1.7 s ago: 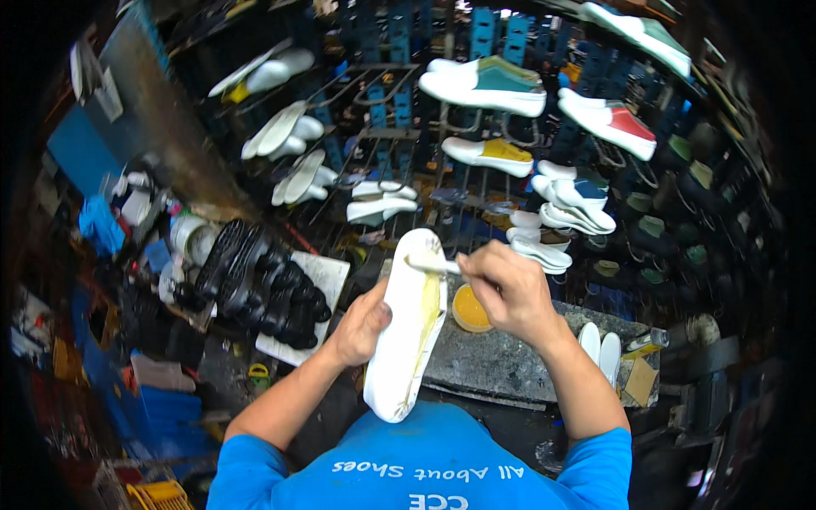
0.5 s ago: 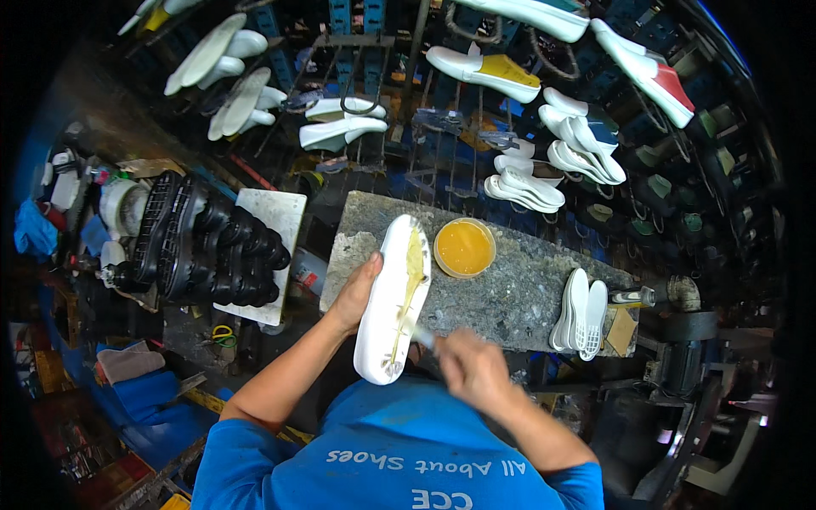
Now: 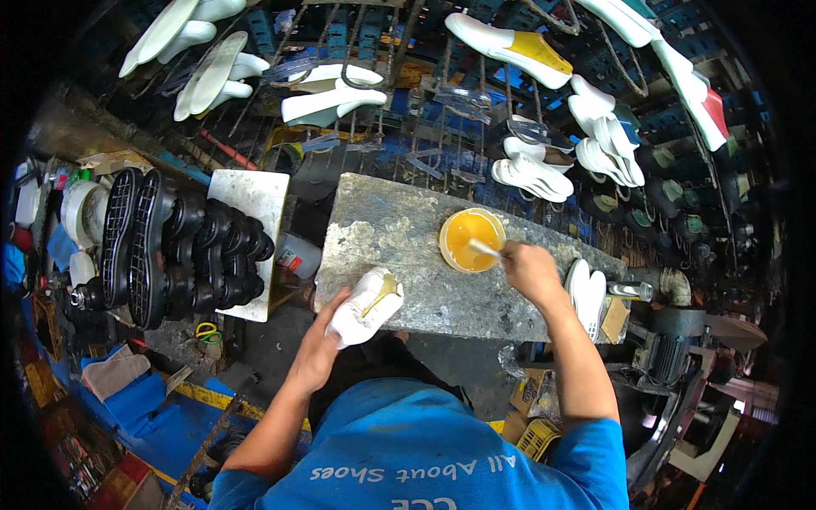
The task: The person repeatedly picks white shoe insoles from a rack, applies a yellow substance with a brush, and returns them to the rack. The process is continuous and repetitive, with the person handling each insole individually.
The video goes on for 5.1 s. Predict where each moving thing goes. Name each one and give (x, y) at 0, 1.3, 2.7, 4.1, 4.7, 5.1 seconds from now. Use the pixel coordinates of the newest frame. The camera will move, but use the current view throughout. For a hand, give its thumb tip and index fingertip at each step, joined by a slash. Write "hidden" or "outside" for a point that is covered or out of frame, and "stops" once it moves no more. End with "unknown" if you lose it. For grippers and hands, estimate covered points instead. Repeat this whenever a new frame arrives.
small white glue brush: (487, 250) (522, 395) (509, 308) (486, 328) (482, 340) (607, 255)
white and yellow shoe: (366, 307) (510, 370) (491, 362) outside outside outside
white and yellow shoe: (510, 48) (510, 48) (510, 48) (510, 48) (517, 44) (530, 275)
left hand: (342, 321)/(349, 290) (475, 402)/(502, 357) (444, 380)/(440, 329) outside (484, 65)/(447, 41) (470, 307)/(461, 277)
right hand: (511, 261)/(508, 256) (547, 389)/(543, 390) (550, 319)/(544, 305) (482, 344)/(481, 339) (484, 353)/(482, 349) (598, 277)/(595, 264)

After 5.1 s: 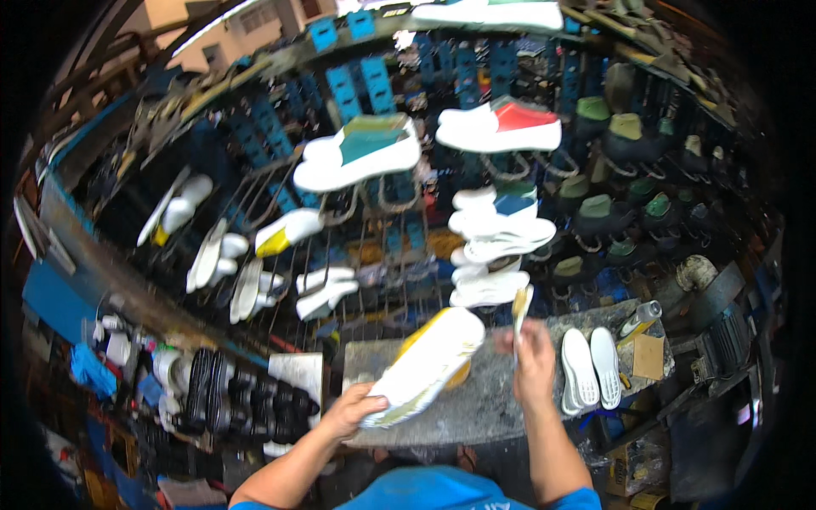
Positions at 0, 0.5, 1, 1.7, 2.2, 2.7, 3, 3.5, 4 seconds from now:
small white glue brush: (519, 319) (438, 379) (460, 359) (396, 397) (369, 430) (352, 480) (376, 477) (400, 443) (377, 413)
white and yellow shoe: (423, 366) (353, 404) (365, 438) (342, 424) (346, 418) (348, 414) (361, 420) (372, 428) (363, 417)
left hand: (386, 398)/(398, 386) (354, 422)/(358, 385) (389, 457)/(370, 425) (328, 417)/(333, 383) (328, 414)/(331, 373) (369, 422)/(335, 383) (391, 438)/(351, 386) (402, 453)/(369, 393) (399, 453)/(375, 386)
right hand: (516, 341)/(515, 332) (450, 392)/(447, 387) (476, 362)/(469, 358) (420, 413)/(412, 407) (398, 440)/(386, 434) (393, 465)/(380, 462) (408, 450)/(400, 451) (422, 429)/(411, 428) (403, 424)/(392, 416)

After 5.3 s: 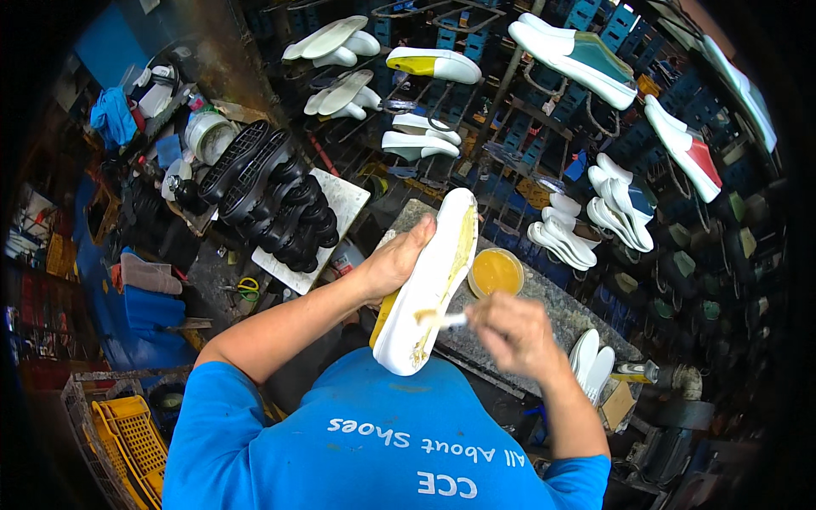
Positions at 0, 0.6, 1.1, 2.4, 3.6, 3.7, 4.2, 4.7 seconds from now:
small white glue brush: (446, 319) (475, 282) (500, 293) (498, 350) (518, 388) (503, 359) (567, 331) (509, 324)
white and yellow shoe: (426, 282) (437, 271) (405, 288) (511, 339) (488, 382) (488, 376) (424, 242) (418, 75)
left hand: (423, 214)/(456, 246) (424, 227)/(452, 251) (387, 269)/(415, 289) (457, 358)/(491, 307) (428, 355)/(452, 318) (429, 342)/(447, 308) (365, 234)/(376, 212) (397, 62)/(397, 68)
right hand: (484, 314)/(480, 312) (490, 295)/(489, 291) (516, 297)/(516, 294) (522, 367)/(518, 356) (537, 385)/(530, 374) (530, 367)/(526, 357) (562, 344)/(562, 341) (505, 338)/(504, 335)

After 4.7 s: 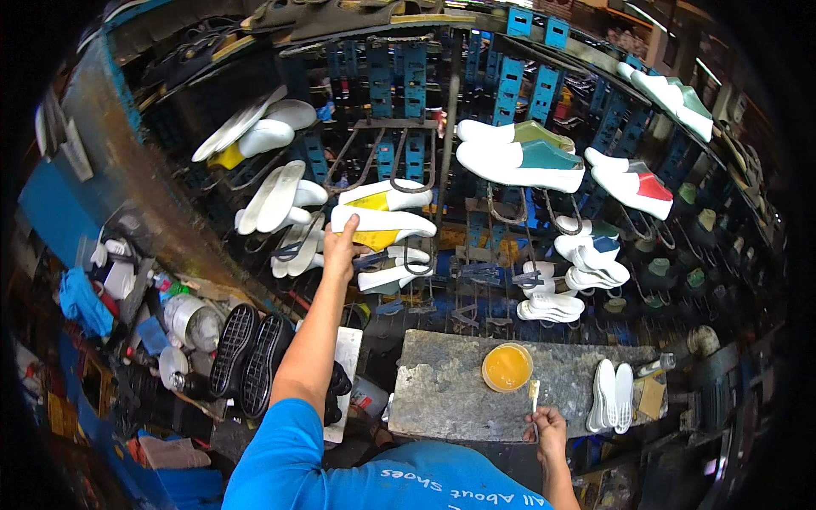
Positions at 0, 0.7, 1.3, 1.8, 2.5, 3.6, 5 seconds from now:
small white glue brush: (534, 402) (532, 420) (551, 409) (536, 383) (512, 391) (478, 494) (518, 356)
white and teal shoe: (520, 164) (520, 164) (538, 188) (483, 402) (411, 425) (469, 404) (440, 405)
left hand: (354, 215)/(353, 216) (415, 251)/(403, 232) (499, 157)/(486, 143) (474, 400)/(475, 371) (429, 442)/(418, 420) (484, 424)/(479, 382) (458, 436)/(449, 396)
right hand: (536, 414)/(535, 412) (533, 430)/(530, 430) (551, 422)/(549, 417) (532, 401)/(531, 394) (530, 389)/(526, 383) (526, 459)/(522, 462) (534, 371)/(532, 367)

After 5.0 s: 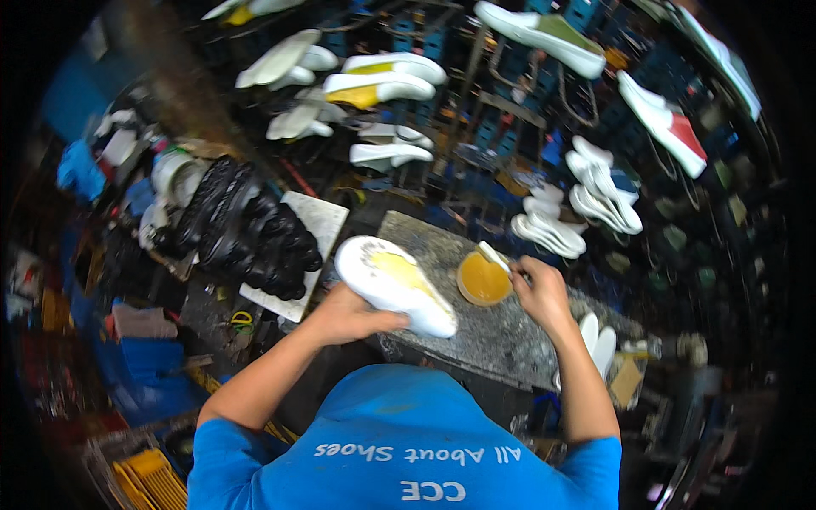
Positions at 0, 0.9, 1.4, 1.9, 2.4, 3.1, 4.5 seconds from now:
small white glue brush: (497, 259) (514, 272) (514, 293) (442, 398) (434, 341) (529, 302) (481, 339)
white and teal shoe: (394, 286) (443, 322) (451, 341) (426, 309) (411, 315) (384, 307) (447, 344)
left hand: (400, 322)/(404, 273) (454, 301)/(457, 238) (475, 305)/(478, 266) (430, 252)/(447, 258) (406, 265)/(428, 285) (378, 331)/(372, 288) (416, 351)/(435, 314)
right hand: (511, 282)/(511, 277) (530, 297)/(533, 285) (541, 311)/(540, 299) (477, 390)/(471, 385) (460, 344)/(459, 343) (515, 321)/(513, 319) (498, 336)/(492, 327)

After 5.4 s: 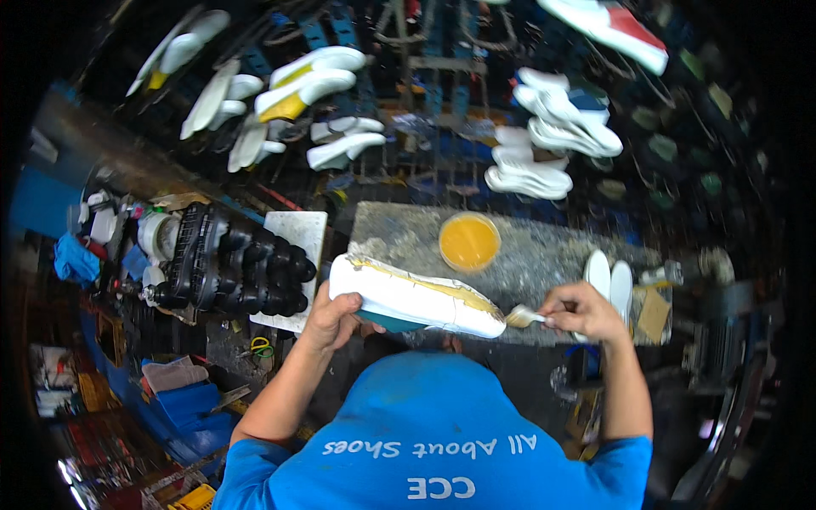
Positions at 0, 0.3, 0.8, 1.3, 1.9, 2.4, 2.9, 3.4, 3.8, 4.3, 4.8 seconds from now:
small white glue brush: (530, 316) (521, 262) (486, 261) (497, 311) (504, 311) (526, 288) (506, 261) (488, 244) (480, 262) (467, 266) (465, 218)
white and teal shoe: (416, 298) (302, 197) outside stops
white and olive green shoe: outside outside outside outside outside outside (488, 270) (380, 280) (371, 308) (373, 286) (342, 353)
left hand: (353, 299)/(372, 269) (225, 227)/(244, 192) outside/(242, 1) (247, 30)/(268, 33) outside outside (403, 204)/(437, 181) (386, 302)/(383, 278) (376, 334)/(372, 305) (381, 306)/(355, 265) (323, 275)/(353, 211)
right hand: (549, 314)/(550, 313) (526, 270)/(526, 268) (488, 284)/(488, 282) (493, 325)/(491, 324) (499, 327)/(497, 323) (521, 305)/(519, 297) (504, 272)/(500, 262) (497, 257)/(499, 256) (501, 275)/(497, 266) (484, 295)/(477, 281) (495, 260)/(490, 245)

